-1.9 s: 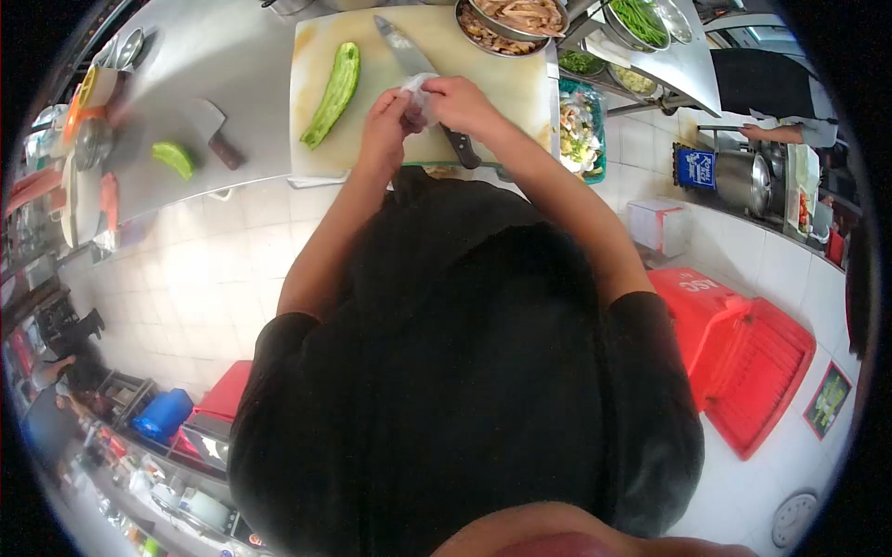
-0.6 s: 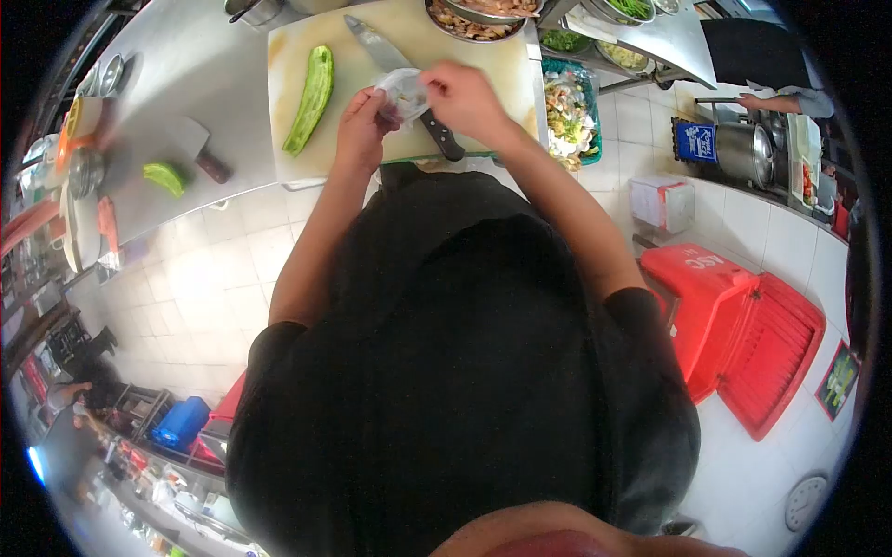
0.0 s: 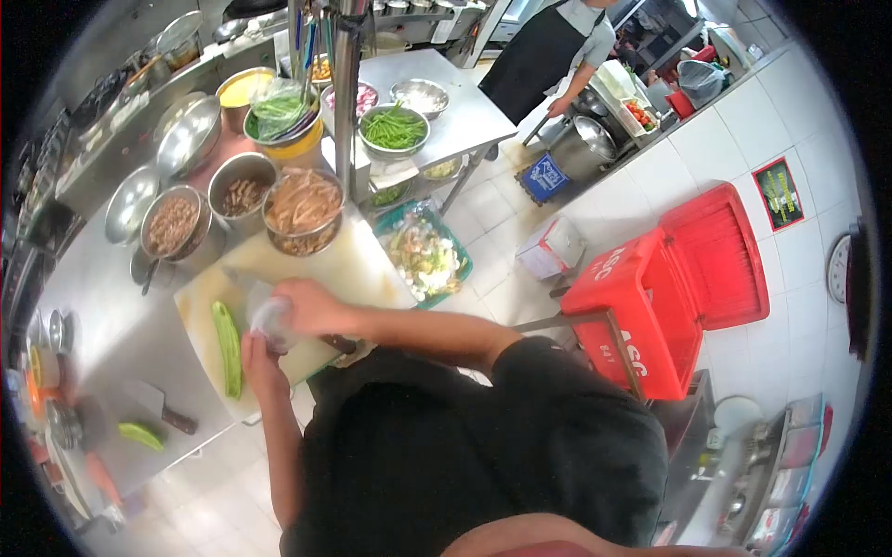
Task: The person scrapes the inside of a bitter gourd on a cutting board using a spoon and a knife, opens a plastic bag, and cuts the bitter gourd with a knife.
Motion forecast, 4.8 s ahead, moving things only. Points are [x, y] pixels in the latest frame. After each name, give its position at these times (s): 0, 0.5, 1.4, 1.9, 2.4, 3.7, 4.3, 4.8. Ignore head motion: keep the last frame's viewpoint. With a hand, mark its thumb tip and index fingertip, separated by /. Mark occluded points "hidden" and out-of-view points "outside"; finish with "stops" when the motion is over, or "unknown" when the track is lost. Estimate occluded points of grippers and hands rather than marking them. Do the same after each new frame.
small clear plastic bag: [270, 316] [276, 314] [371, 288] [387, 314] [418, 289] [408, 329] [379, 322] [352, 335]
left hand: [263, 336]/[267, 332] [283, 334]/[258, 312] [379, 322]/[375, 319] [389, 340]/[388, 342] [402, 313]/[402, 317] [390, 336]/[389, 347] [367, 339]/[366, 337] [323, 330]/[323, 321]
right hand: [282, 323]/[270, 301] [291, 325]/[279, 317] [383, 279]/[379, 267] [410, 309]/[400, 288] [427, 260]/[425, 248] [423, 326]/[397, 316] [400, 312]/[391, 303] [384, 341]/[366, 342]

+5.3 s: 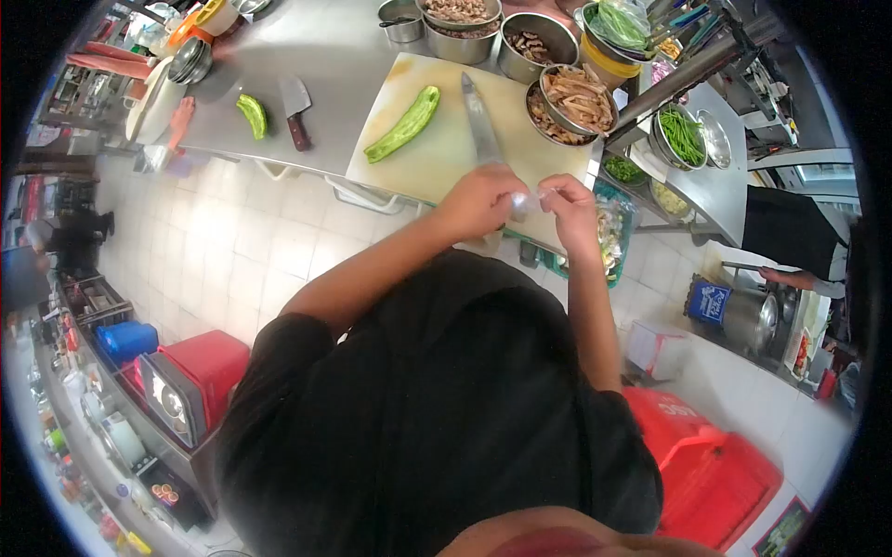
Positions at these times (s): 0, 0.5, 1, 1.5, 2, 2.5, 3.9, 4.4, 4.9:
small clear plastic bag: [525, 202] [484, 168] [434, 186] [396, 231] [390, 284] hidden hidden hidden hidden
left hand: [513, 196]/[523, 193] [478, 169]/[486, 165] [429, 184]/[437, 189] [395, 216]/[402, 207] [390, 269]/[398, 269] [332, 364]/[335, 353] [248, 276]/[254, 267] [234, 289]/[240, 284] [199, 298]/[203, 296]
right hand: [541, 196]/[540, 188] [485, 176]/[494, 151] [440, 184]/[439, 172] [398, 220]/[397, 218] [396, 263]/[390, 258] [462, 295]/[463, 277] [267, 192]/[261, 178] [248, 190]/[250, 181] [235, 176]/[251, 157]

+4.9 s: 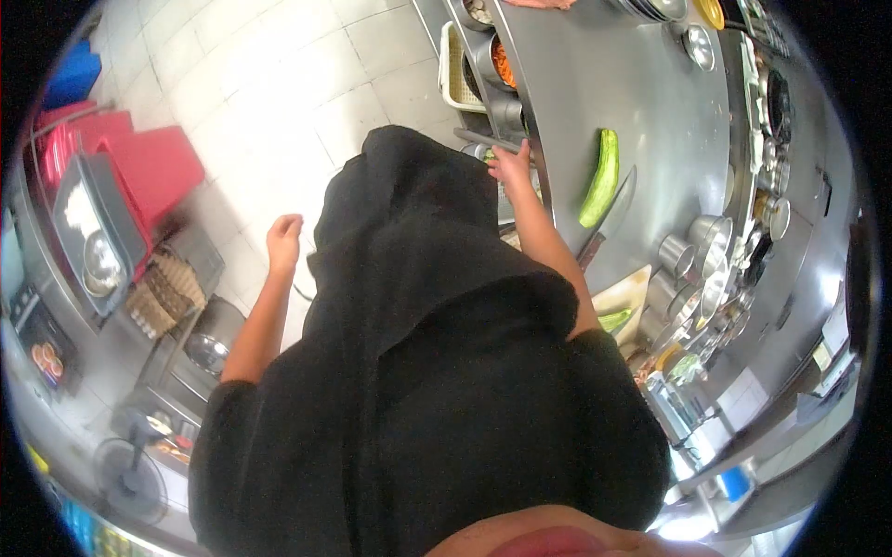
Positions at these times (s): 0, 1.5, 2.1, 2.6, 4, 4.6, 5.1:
black-handled chef's knife: [600, 343] [600, 343] [600, 343] [585, 344] [575, 383] [573, 380] [564, 385]
pink cleaning cloth: [541, 3] [586, 170] [574, 276] [623, 340] [604, 389] [615, 387] [598, 373]
steel pot of sliced bitter gourd: hidden [566, 303] [640, 285] stops
left hand: [297, 221]/[300, 217] [578, 186]/[596, 189] [592, 297]/[596, 283] [642, 354]/[643, 355] [596, 411]/[604, 406] [603, 412]/[615, 403] [619, 385]/[612, 386]
right hand: [495, 148]/[519, 143] [539, 326]/[545, 330] [615, 343]/[630, 346] [574, 378]/[583, 374] [567, 404]/[571, 402] [561, 408]/[567, 405] [550, 408]/[558, 407]

